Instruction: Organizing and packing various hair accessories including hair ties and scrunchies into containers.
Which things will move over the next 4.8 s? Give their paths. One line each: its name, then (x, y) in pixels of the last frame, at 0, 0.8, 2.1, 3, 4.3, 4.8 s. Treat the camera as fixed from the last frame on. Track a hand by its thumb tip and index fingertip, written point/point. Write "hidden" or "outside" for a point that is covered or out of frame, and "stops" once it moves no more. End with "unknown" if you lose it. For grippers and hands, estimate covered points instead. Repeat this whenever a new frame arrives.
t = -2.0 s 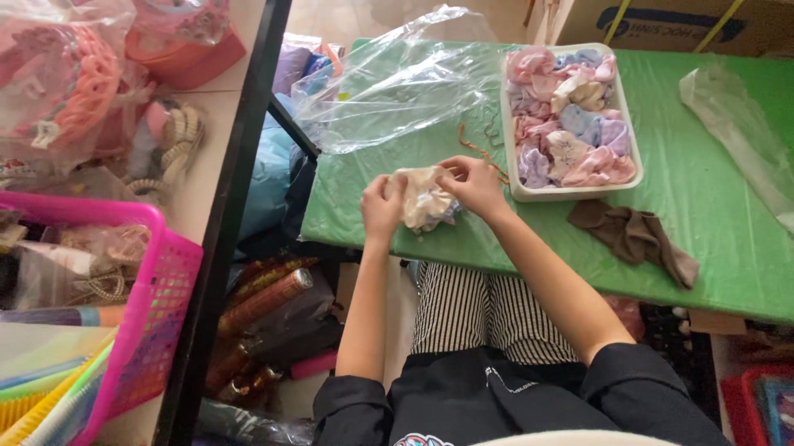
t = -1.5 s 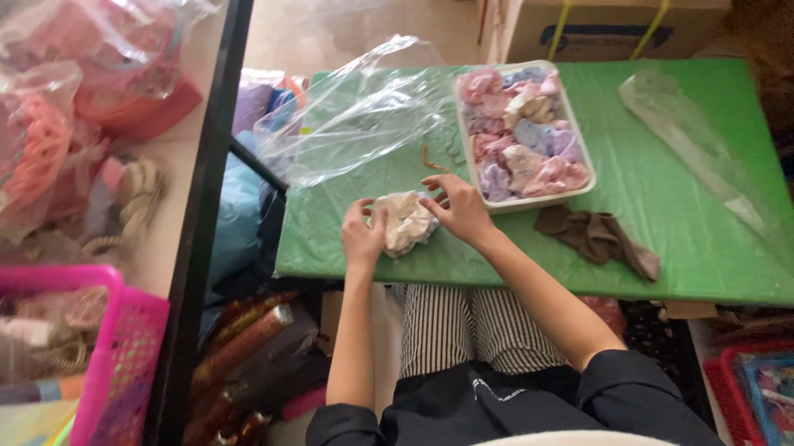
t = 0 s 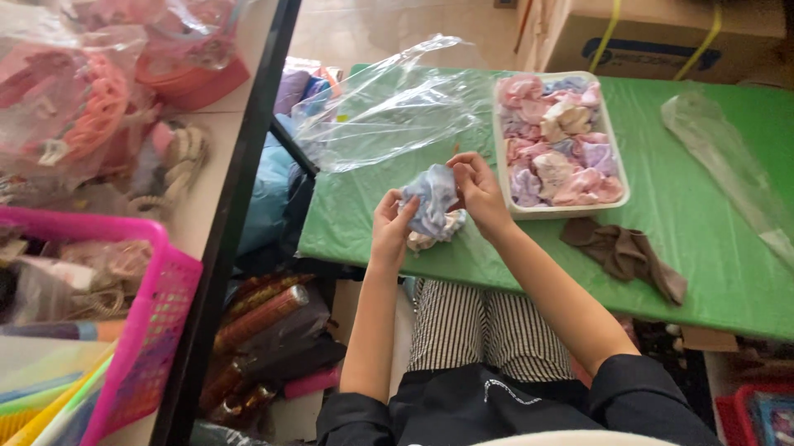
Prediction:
cream satin scrunchie: (437, 232) hidden (427, 221) (371, 204) (371, 197) (371, 197)
light blue satin scrunchie: (431, 198) (422, 214) (415, 194) (356, 184) (345, 185) (345, 185)
cream patterned scrunchie: (553, 170) (553, 170) (553, 170) (553, 170) (423, 192) (429, 189)
ivory satin scrunchie: (566, 119) (566, 119) (566, 119) (566, 119) (566, 119) (548, 112)
left hand: (417, 200)/(414, 200) (408, 207)/(394, 203) (412, 212)/(408, 183) (356, 227)/(353, 176) (411, 191)/(411, 179) (419, 189)/(413, 175)
right hand: (455, 168)/(449, 168) (440, 199)/(446, 195) (422, 200)/(424, 199) (405, 196)/(410, 177) (439, 182)/(440, 180) (555, 116)/(553, 103)

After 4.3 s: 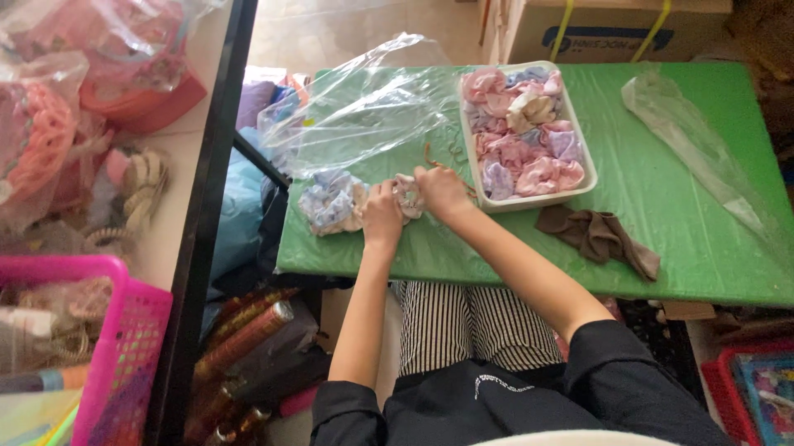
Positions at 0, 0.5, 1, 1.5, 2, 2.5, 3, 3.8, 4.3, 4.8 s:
ivory satin scrunchie: (530, 109) (522, 103) (522, 101) (405, 187) (406, 195) (395, 188) hidden hidden hidden hidden
pale pink satin scrunchie: hidden hidden (545, 90) (545, 90) (545, 90) (539, 85) (404, 178) (403, 199) (407, 197) hidden
rose pink satin scrunchie: hidden hidden hidden hidden hidden hidden (497, 110) (497, 110) (497, 119) (403, 187)
left hand: (394, 196)/(393, 184) (402, 194)/(395, 180) (441, 195)/(432, 179) (391, 179)/(383, 171) (393, 189)/(384, 164) (443, 202)/(436, 179) (394, 182)/(388, 179) (402, 205)/(394, 180) (422, 199)/(415, 174) (385, 188)/(383, 187)
right hand: (421, 183)/(422, 181) (529, 107)/(525, 94) (536, 99)/(539, 91) (410, 166)/(414, 151) (461, 118)/(460, 110) (548, 73)/(552, 76) (412, 153)/(419, 148) (439, 170)/(432, 161) (511, 116)/(512, 114) (418, 161)/(422, 153)

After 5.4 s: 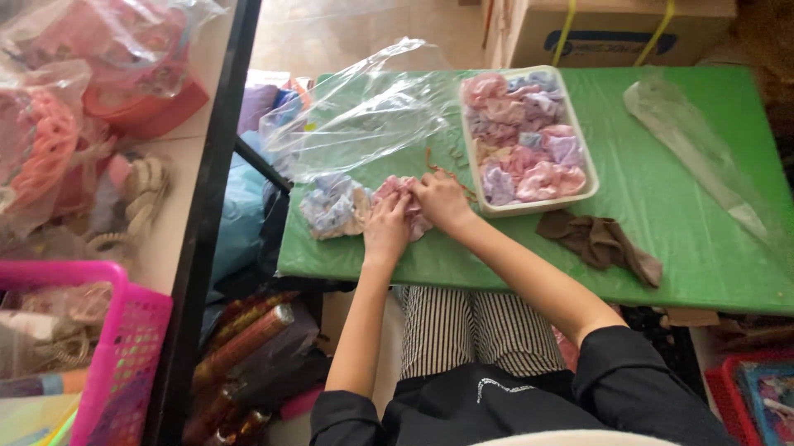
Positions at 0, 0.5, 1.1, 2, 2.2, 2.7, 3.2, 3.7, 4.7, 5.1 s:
rose pink satin scrunchie: (401, 202) (410, 205) (405, 238) (405, 238) hidden hidden hidden hidden hidden hidden
lilac patterned scrunchie: (499, 186) (497, 188) (475, 183) (400, 206) (403, 202) (413, 197) (406, 233) (406, 233) hidden hidden
lavender satin scrunchie: hidden hidden hidden (502, 198) (502, 198) (494, 188) (479, 179) (390, 201) (409, 207) (409, 207)
pink satin scrunchie: (551, 181) (551, 181) (551, 181) (551, 181) (551, 181) (551, 181) (551, 181) (551, 181) (534, 161) (444, 180)
left hand: (409, 215)/(408, 195) (408, 213)/(404, 184) (468, 197)/(464, 179) (385, 202)/(373, 184) (412, 213)/(406, 188) (402, 200)/(392, 178) (482, 204)/(467, 184) (372, 199)/(365, 193) (437, 200)/(437, 179) (447, 188)/(439, 175)
right hand: (420, 197)/(416, 189) (504, 187)/(504, 174) (458, 154)/(469, 143) (407, 181)/(421, 175) (411, 186)/(420, 180) (486, 170)/(483, 161) (478, 165)/(486, 150) (390, 184)/(397, 161) (541, 154)/(547, 149) (455, 155)/(463, 149)

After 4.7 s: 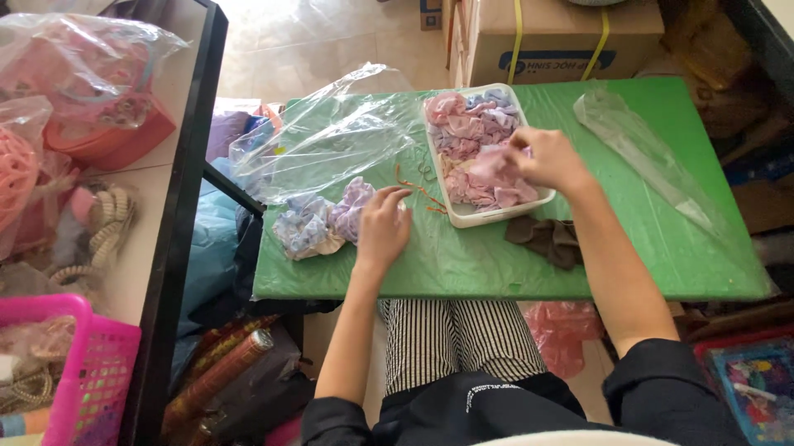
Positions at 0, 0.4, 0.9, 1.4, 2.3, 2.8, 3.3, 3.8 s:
pink satin scrunchie: (496, 166) (412, 189) (340, 211) (348, 205) (342, 205) hidden hidden hidden
pink satin scrunchie: hidden hidden hidden (467, 147) (411, 192) (334, 209) (328, 209) (328, 209)
pink satin scrunchie: hidden hidden hidden hidden (468, 132) (464, 134) (472, 126) (491, 126)
left hand: (409, 210)/(407, 189) (418, 197)/(409, 185) (321, 220)/(315, 215) (341, 213)/(334, 200) (400, 201)/(399, 194) (331, 219)/(306, 198) (381, 212)/(362, 182) (407, 164)/(408, 116)
right hand: (505, 159)/(510, 154) (422, 165)/(429, 159) (349, 203)/(354, 185) (465, 159)/(467, 143) (410, 205)/(413, 164) (453, 145)/(451, 129) (491, 142)/(485, 130) (507, 142)/(507, 133)

